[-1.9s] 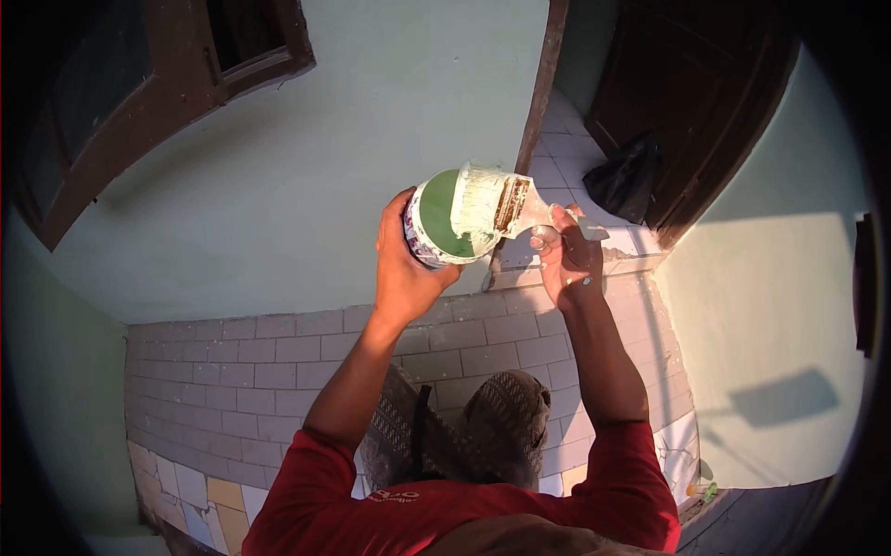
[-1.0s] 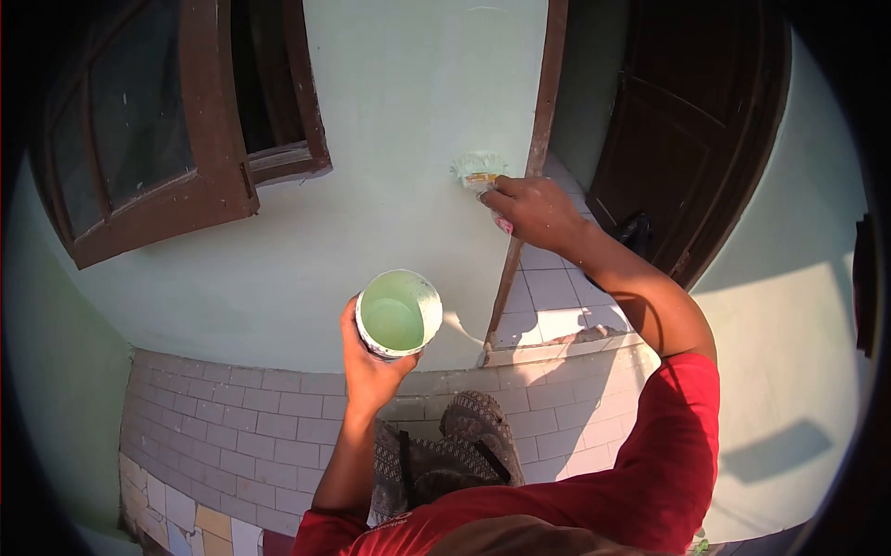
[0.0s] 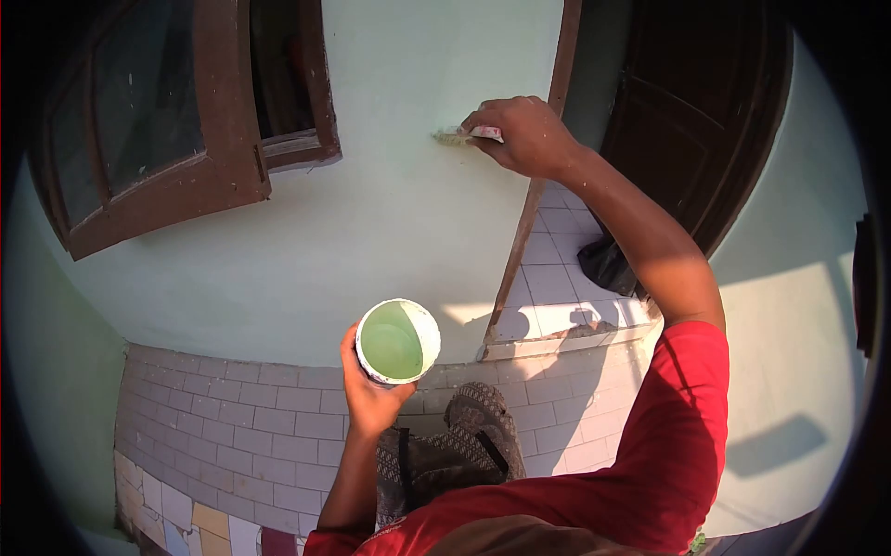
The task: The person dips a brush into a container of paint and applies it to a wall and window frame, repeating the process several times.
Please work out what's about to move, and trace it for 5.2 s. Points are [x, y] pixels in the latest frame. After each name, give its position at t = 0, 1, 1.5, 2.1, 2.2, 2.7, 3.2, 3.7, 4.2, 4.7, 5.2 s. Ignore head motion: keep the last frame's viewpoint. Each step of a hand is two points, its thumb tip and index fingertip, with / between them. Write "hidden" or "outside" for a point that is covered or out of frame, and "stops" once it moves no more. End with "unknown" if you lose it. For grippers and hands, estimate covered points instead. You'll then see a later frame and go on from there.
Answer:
small paint tub with printed label: [398, 342] [411, 344] [407, 345] [425, 342] [430, 341] [432, 342] [443, 339] [433, 344] [412, 349] [410, 349] [386, 362]
wide paintbrush: [468, 135] outside hidden hidden hidden hidden [601, 18] [540, 104] [510, 218] [571, 109] [504, 238]
left hand: [416, 375]/[362, 324] [427, 378]/[372, 323] [428, 379]/[369, 324] [444, 377]/[388, 319] [447, 376]/[393, 318] [448, 378]/[395, 317] [459, 374]/[408, 312] [454, 378]/[399, 317] [432, 381]/[378, 324] [433, 383]/[374, 322] [411, 395]/[353, 339]
right hand: [481, 144]/[470, 131] outside outside outside outside outside outside [555, 111]/[545, 93] [522, 246]/[513, 233] [555, 107]/[552, 96] [521, 250]/[508, 242]

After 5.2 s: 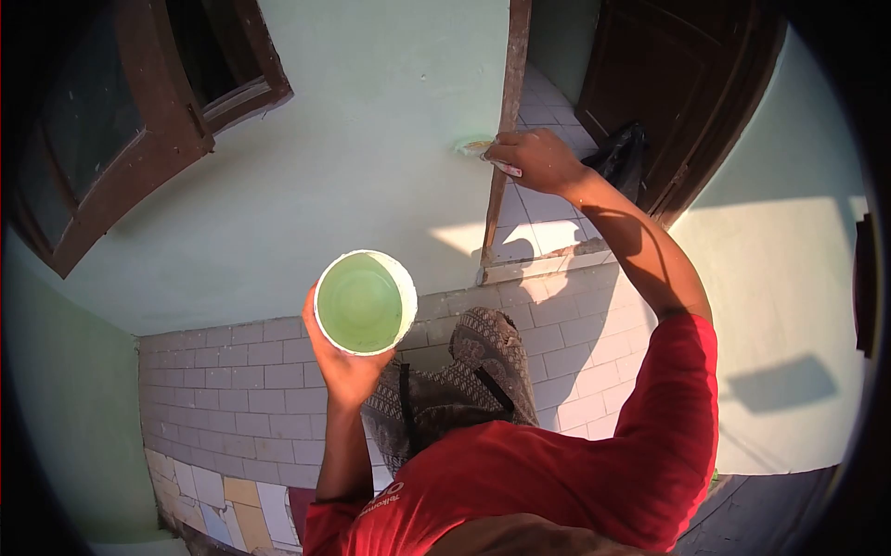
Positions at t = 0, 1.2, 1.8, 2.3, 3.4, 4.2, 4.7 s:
small paint tub with printed label: [365, 303] [317, 334] [306, 337] [302, 342] hidden [294, 205] hidden
wide paintbrush: [486, 153] [422, 71] [369, 127] [335, 170] hidden hidden hidden
left hand: [396, 336]/[327, 283] [353, 359]/[279, 321] [343, 358]/[271, 325] [335, 364]/[265, 330] unknown
right hand: [506, 165]/[490, 156] [434, 72]/[416, 60] [353, 1]/outside [349, 168]/[344, 170] unknown

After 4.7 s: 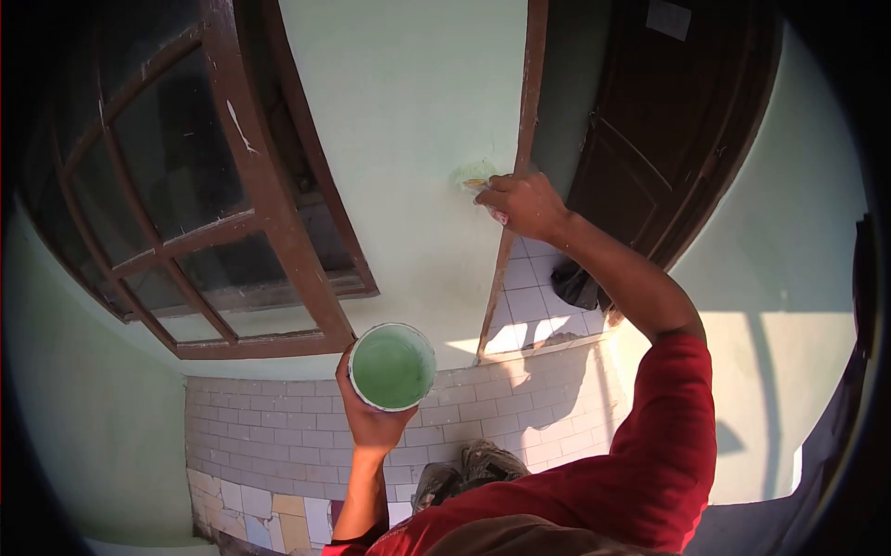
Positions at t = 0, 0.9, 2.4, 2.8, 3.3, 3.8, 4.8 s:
small paint tub with printed label: [391, 367] [353, 375] [367, 307] [385, 299] [391, 300] [394, 303] [384, 319]
wide paintbrush: [480, 189] [473, 160] hidden outside outside outside [497, 140]
left hand: [421, 398]/[357, 346] [391, 406]/[303, 351] [408, 339]/[315, 286] [425, 335]/[336, 276] [428, 336]/[341, 275] [431, 342]/[341, 279] [420, 353]/[343, 293]
right hand: [496, 204]/[483, 197] [488, 165]/[475, 162] outside outside outside unknown

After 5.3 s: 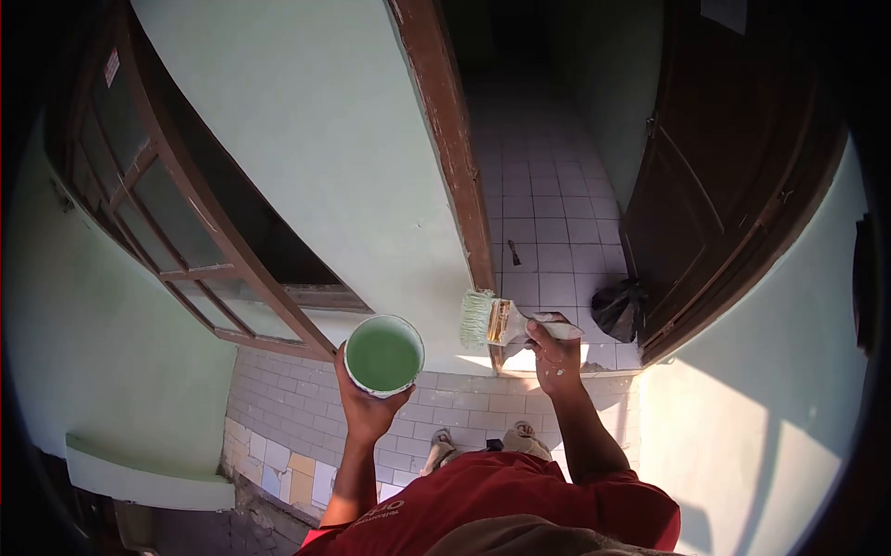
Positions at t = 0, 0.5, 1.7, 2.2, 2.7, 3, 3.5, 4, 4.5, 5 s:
small paint tub with printed label: [384, 356] [444, 376] [317, 456] [289, 426] [267, 430] [259, 454] [279, 495] [303, 493] [367, 438] [411, 396]
wide paintbrush: [511, 324] [541, 345] [321, 463] [297, 417] [265, 438] [254, 463] [280, 506] [299, 506] [362, 447] [418, 405]
left hand: [410, 388]/[354, 341] [458, 404]/[414, 361] [332, 474]/[290, 443] [302, 443]/[267, 411] [272, 446]/[256, 409] [262, 463]/[250, 432] [281, 505]/[268, 476] [300, 503]/[295, 474] [360, 443]/[369, 417] [404, 405]/[411, 381]
right hand: [530, 324]/[537, 319] [563, 357]/[565, 337] [319, 473]/[322, 459] [302, 416]/[307, 415] [259, 442]/[267, 436] [246, 465]/[254, 459] [270, 507]/[279, 501] [291, 507]/[299, 501] [354, 446]/[364, 443] [428, 412]/[429, 410]

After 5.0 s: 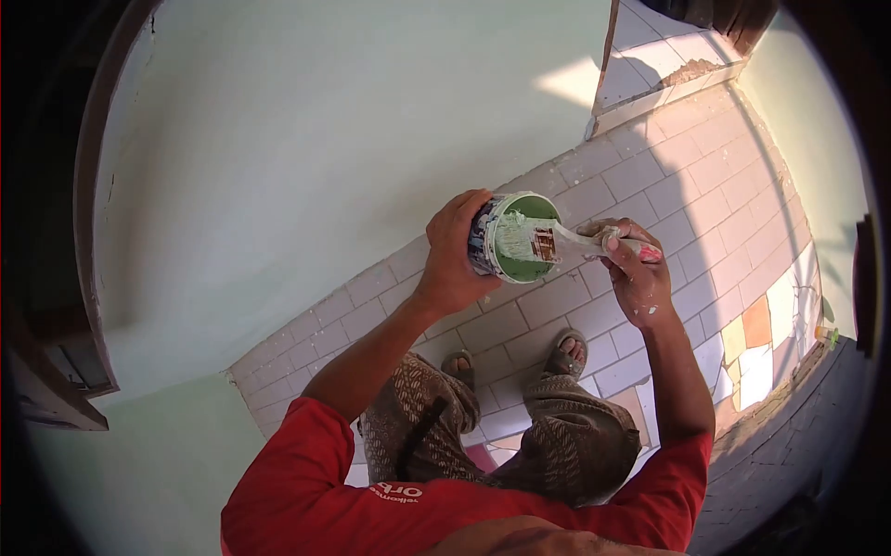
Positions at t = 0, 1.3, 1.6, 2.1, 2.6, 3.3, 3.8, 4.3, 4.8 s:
small paint tub with printed label: [512, 238] [386, 255] [281, 302] [267, 314] [265, 312] [274, 306] [272, 315] [309, 286] [433, 239]
wide paintbrush: [562, 242] [502, 188] [530, 94] [494, 91] [345, 236] [349, 234] [430, 167] [565, 141] [502, 267]
left hand: [507, 274]/[487, 194] [413, 296]/[357, 239] [340, 316]/[287, 287] [318, 304]/[263, 299] [313, 297]/[260, 298] [327, 291]/[268, 291] [327, 298]/[268, 298] [354, 294]/[291, 278] [445, 258]/[403, 210]
right hand: [606, 239]/[600, 234] [543, 196]/[546, 199] [524, 119]/[539, 113] [504, 111]/[513, 97] [371, 230]/[367, 225] [373, 236]/[371, 230] [434, 193]/[433, 188] [566, 149]/[575, 147] [516, 279]/[535, 266]

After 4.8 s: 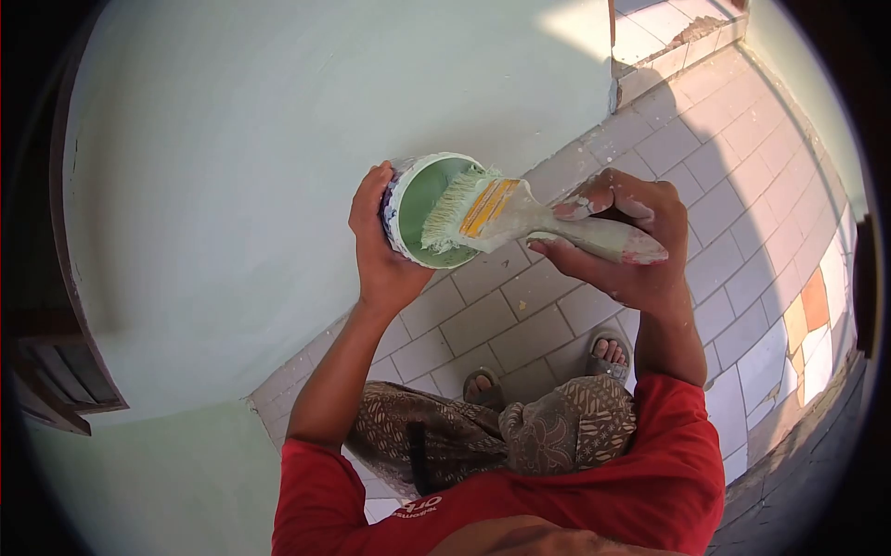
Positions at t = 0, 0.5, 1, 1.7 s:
small paint tub with printed label: [434, 210] [447, 216] [453, 205] [396, 200]
wide paintbrush: [526, 218] [477, 234] [525, 198] [625, 175]
left hand: [454, 239]/[389, 170] [462, 235]/[428, 181] [476, 240]/[423, 180] [436, 243]/[377, 183]
right hand: [549, 235]/[575, 210] [475, 244]/[475, 219] [558, 177]/[541, 202] [644, 206]/[633, 200]

